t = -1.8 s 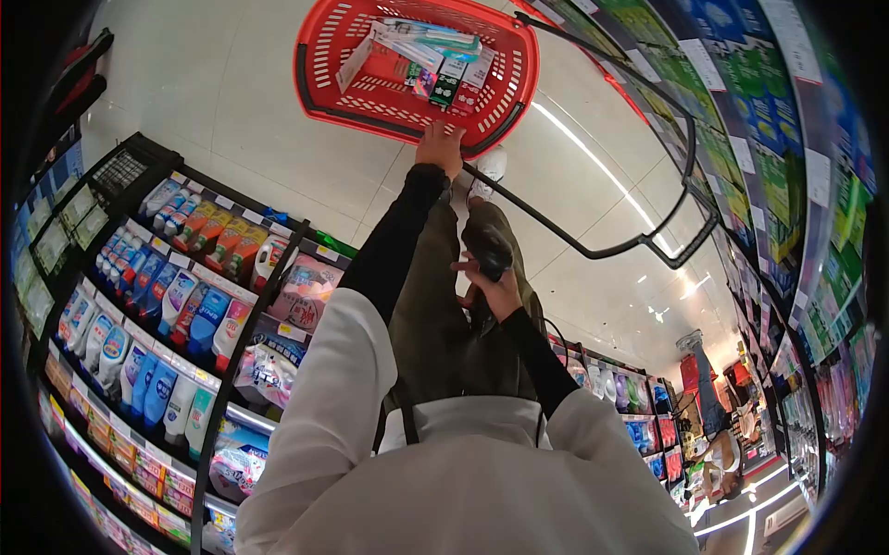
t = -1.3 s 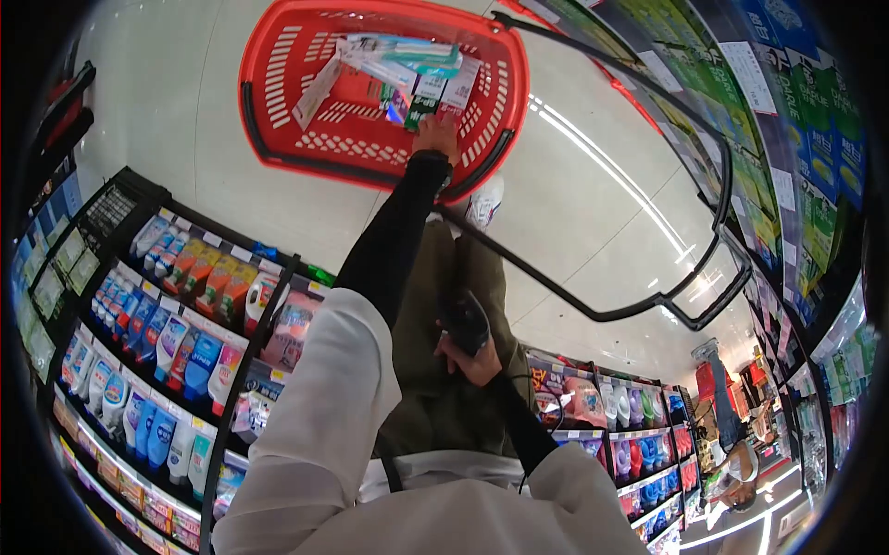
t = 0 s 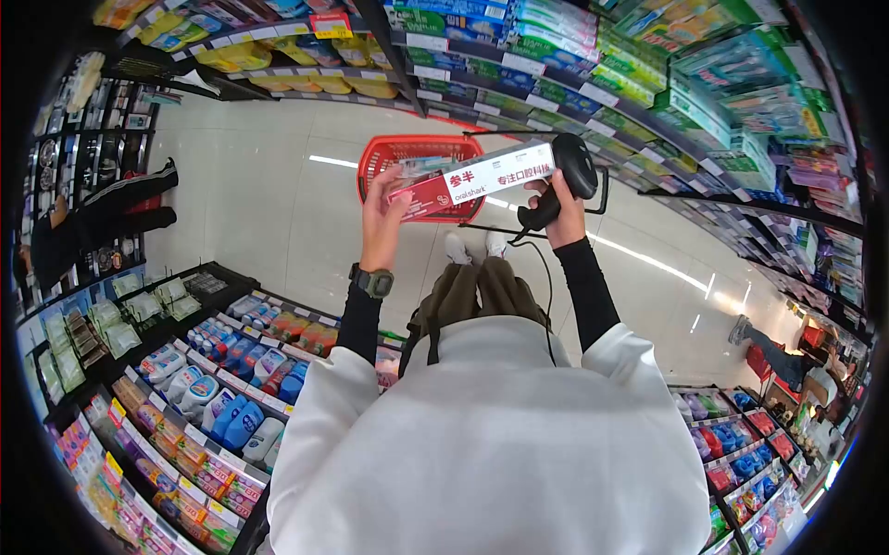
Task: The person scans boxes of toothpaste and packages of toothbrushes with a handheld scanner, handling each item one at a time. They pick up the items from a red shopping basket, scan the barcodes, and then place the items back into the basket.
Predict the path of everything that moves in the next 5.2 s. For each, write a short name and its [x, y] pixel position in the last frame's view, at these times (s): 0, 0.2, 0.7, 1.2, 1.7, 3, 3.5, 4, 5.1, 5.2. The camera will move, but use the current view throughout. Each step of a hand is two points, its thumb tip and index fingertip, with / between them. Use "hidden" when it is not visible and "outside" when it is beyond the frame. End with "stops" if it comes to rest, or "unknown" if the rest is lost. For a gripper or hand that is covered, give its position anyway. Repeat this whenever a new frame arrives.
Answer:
black handheld barcode scanner: [572, 169] [600, 174] [651, 205] [652, 222] [542, 237] [476, 250] [498, 249] [496, 244] [495, 187] [517, 182]
red and white SP-2 toothpaste box: [472, 182] [482, 173] [526, 178] [529, 183] [477, 281] [459, 184] [461, 193] [461, 193] hidden hidden
green Darlie toothpaste box: hidden hidden hidden hidden hidden hidden hidden hidden [397, 185] [406, 206]
left hand: [405, 191]/[400, 168] [392, 167]/[411, 157] [441, 190]/[446, 124] [443, 195]/[450, 161] [447, 309]/[452, 287] [461, 199]/[446, 194] [423, 195]/[420, 193] [423, 194]/[415, 188] [383, 227]/[362, 203] [384, 248]/[363, 219]
right hand: [554, 173]/[547, 161] [571, 188]/[570, 176] [626, 211]/[625, 186] [613, 242]/[613, 232] [524, 258]/[528, 253] [478, 260]/[476, 253] [492, 258]/[491, 254] [488, 255]/[487, 248] [465, 205]/[467, 188] [484, 197]/[484, 171]

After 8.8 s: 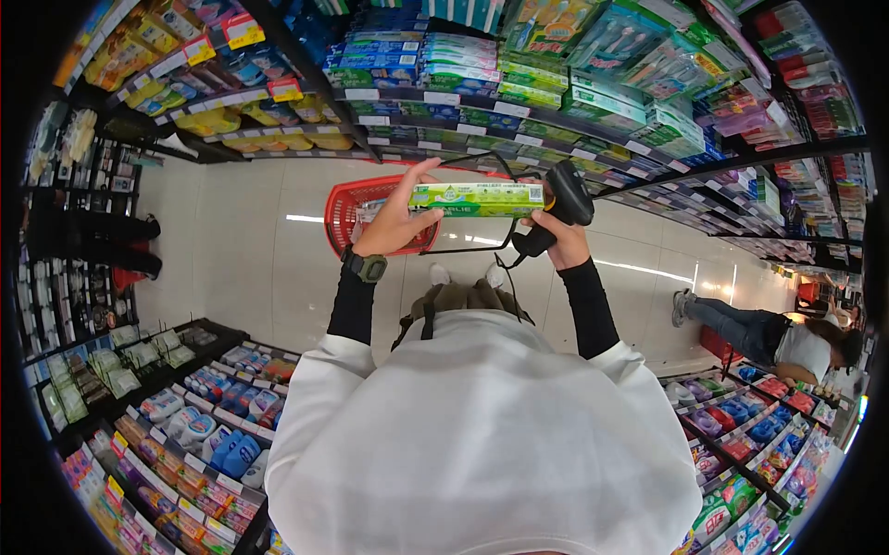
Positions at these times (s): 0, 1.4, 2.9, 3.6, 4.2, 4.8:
black handheld barcode scanner: [567, 196] [576, 139] [424, 260] [420, 256] [420, 258] [428, 218]
green Darlie toothpaste box: [475, 200] [542, 72] hidden hidden hidden hidden
left hand: [442, 214]/[440, 164] [522, 91]/[529, 77] [394, 258]/[392, 249] [398, 235]/[392, 236] [394, 227]/[396, 234] [368, 223]/[368, 223]
right hand: [538, 214]/[540, 182] [561, 147]/[562, 144] [418, 274]/[423, 273] [418, 265]/[414, 264] [416, 265]/[413, 264] [415, 231]/[413, 224]

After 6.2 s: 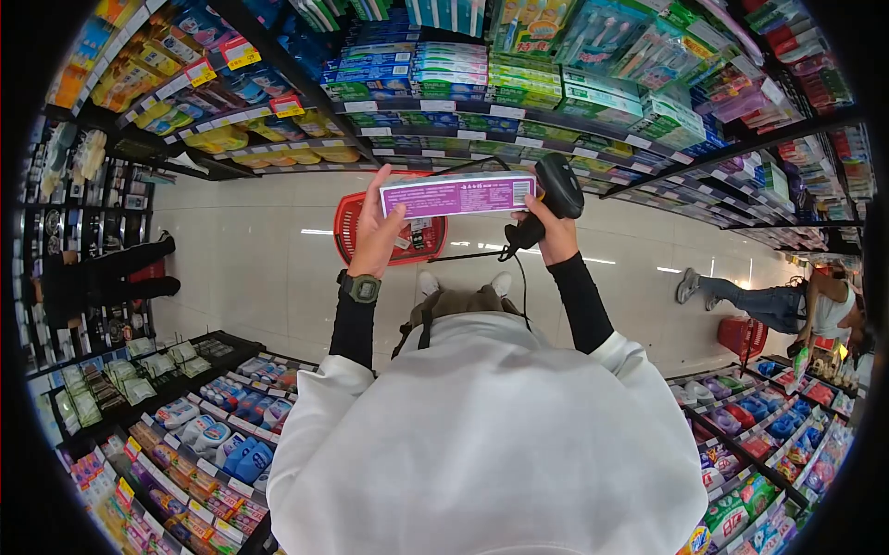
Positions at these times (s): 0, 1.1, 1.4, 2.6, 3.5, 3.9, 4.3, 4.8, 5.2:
black handheld barcode scanner: [557, 187] [577, 200] [574, 197] [565, 191] [541, 224] [556, 223] [624, 219] [641, 218] [637, 200]
purple and white toothpaste box: [458, 196] [487, 204] [481, 202] [479, 202] [451, 203] [470, 201] [556, 215] [571, 204] [587, 180]
left hand: [405, 205]/[391, 167] [426, 209]/[432, 178] [420, 214]/[422, 173] [423, 185]/[434, 182] [406, 187]/[413, 187] [426, 185]/[432, 186] [508, 226]/[499, 196] [526, 198]/[520, 177] [548, 198]/[551, 164]
right hand: [530, 199]/[534, 170] [554, 206]/[554, 182] [548, 207]/[547, 182] [552, 195]/[542, 186] [558, 244]/[555, 228] [570, 247]/[568, 233] [612, 218]/[602, 216] [619, 222]/[619, 202] [624, 194]/[618, 192]

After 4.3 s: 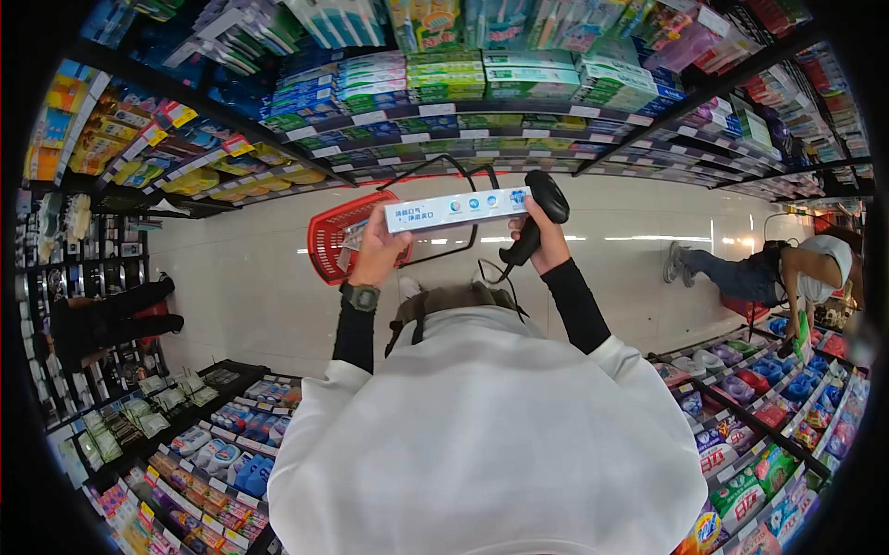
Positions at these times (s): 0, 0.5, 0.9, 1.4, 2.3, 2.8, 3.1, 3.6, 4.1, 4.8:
black handheld barcode scanner: [545, 198] [564, 194] [564, 175] [618, 185] [682, 163] [752, 166] [755, 146] [739, 131] [735, 127] [723, 162]
red shopping basket with black pull handle: [358, 237] [358, 237] [358, 237] [358, 237] [379, 233] [417, 234] [441, 232] [452, 231] stops
purple and white toothpaste box: [458, 210] [473, 195] [489, 164] [561, 162] [647, 150] [727, 140] [730, 123] [714, 112] [708, 104] [718, 106]
left hand: [410, 230]/[401, 202] [421, 200]/[420, 179] [449, 194]/[447, 159] [499, 161]/[496, 149] [517, 220]/[501, 221] [552, 223]/[535, 225] [572, 224]/[556, 225] [578, 227]/[564, 230] [575, 233]/[562, 234] [575, 231]/[566, 223]
right hand: [527, 200]/[520, 200] [536, 204]/[537, 181] [545, 171]/[542, 170] [603, 172]/[599, 175] [673, 154]/[667, 157] [745, 154]/[739, 153] [749, 133]/[744, 133] [731, 120]/[727, 122] [725, 119]/[725, 124] [713, 166]/[712, 165]

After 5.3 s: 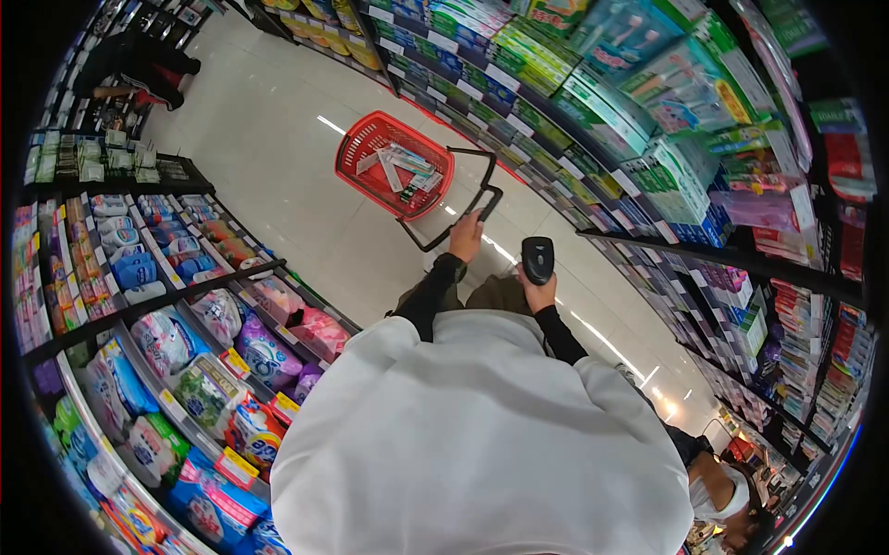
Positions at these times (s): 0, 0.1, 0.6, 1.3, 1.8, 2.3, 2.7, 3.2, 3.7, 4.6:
black handheld barcode scanner: [538, 259] [514, 242] [503, 225] [520, 301] [441, 281] [432, 273] [470, 282] [482, 260] [489, 265] [487, 278]
red shopping basket with black pull handle: [394, 166] [390, 160] [385, 141] [354, 128] [344, 129] [345, 131] [355, 135] [346, 123] stops
left hand: [480, 224]/[478, 210] [481, 223]/[480, 209] [479, 221]/[480, 206] [468, 186]/[463, 173] [453, 179]/[450, 167] [457, 209]/[455, 194] [462, 244]/[458, 234] [437, 244]/[447, 235] [450, 244]/[450, 242] [468, 244]/[464, 243]
right hand: [520, 267]/[523, 267] [496, 251]/[502, 251] [495, 246]/[500, 235] [520, 332]/[504, 294] [463, 299]/[444, 254] [417, 312]/[433, 255] [459, 312]/[476, 251] [484, 289]/[484, 235] [489, 290]/[488, 246] [487, 307]/[488, 289]

